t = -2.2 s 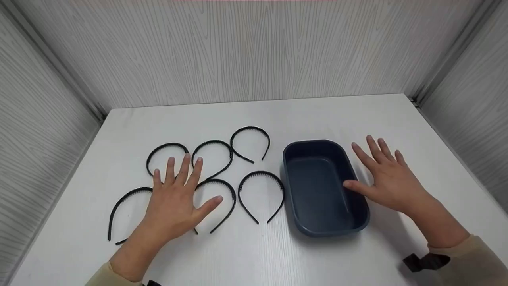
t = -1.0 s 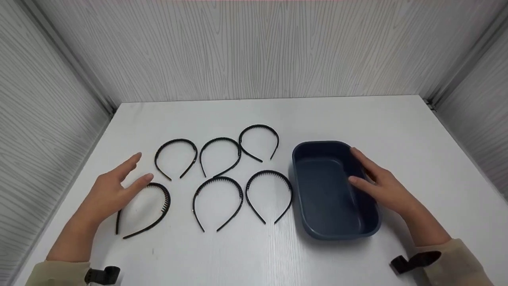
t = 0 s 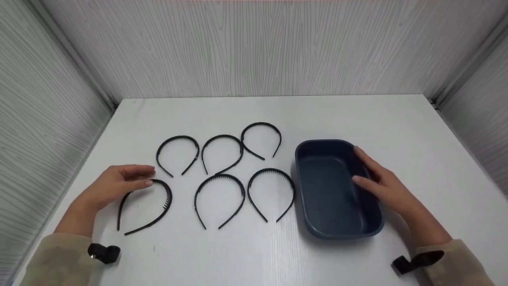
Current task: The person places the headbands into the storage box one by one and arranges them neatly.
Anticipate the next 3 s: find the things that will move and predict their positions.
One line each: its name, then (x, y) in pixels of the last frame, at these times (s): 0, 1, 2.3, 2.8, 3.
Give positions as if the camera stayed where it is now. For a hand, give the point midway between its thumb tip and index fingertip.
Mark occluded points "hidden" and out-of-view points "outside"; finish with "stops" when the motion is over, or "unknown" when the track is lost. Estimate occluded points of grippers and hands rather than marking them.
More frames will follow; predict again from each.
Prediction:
black toothed headband: (144, 204) (145, 204) (152, 196) (209, 179) (237, 175)
left hand: (150, 173) (156, 178) (161, 166) (218, 150) (246, 146)

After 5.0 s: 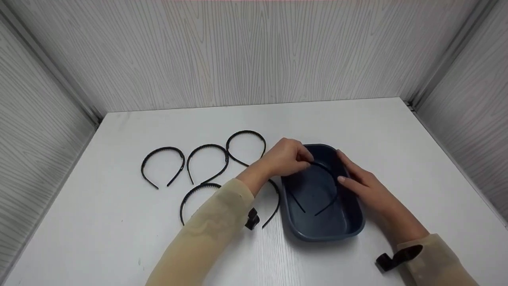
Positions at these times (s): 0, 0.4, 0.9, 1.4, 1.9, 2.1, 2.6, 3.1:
left hand: (307, 159) (308, 163) (309, 167) (308, 166) (306, 166) (306, 166) (308, 165) (296, 147)

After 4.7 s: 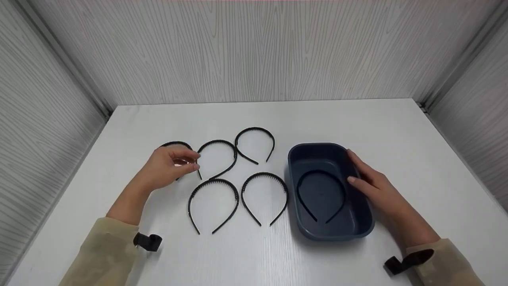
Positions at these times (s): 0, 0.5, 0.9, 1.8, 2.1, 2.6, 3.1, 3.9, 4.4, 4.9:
left hand: (196, 158) (219, 171) (228, 177) (230, 182) (230, 183) (230, 183) (231, 183) (229, 183) (227, 179) (228, 170)

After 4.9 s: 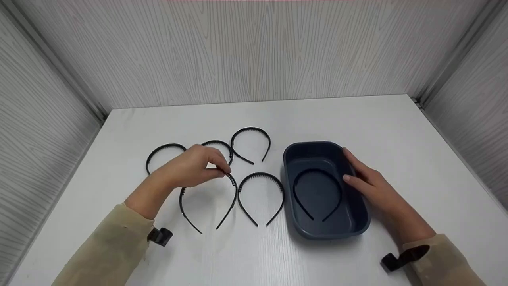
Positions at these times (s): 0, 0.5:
black toothed headband: (208, 198) (228, 183)
left hand: (224, 171) (244, 155)

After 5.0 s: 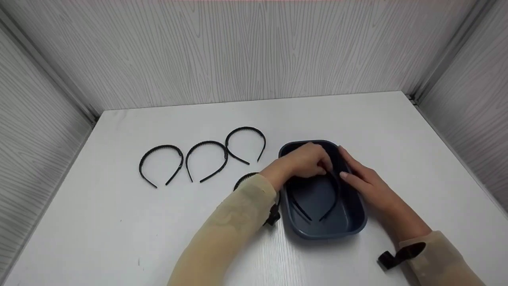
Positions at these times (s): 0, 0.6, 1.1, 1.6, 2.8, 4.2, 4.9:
left hand: (324, 168) (324, 168) (325, 168) (313, 149) (267, 166) (269, 177) (270, 176)

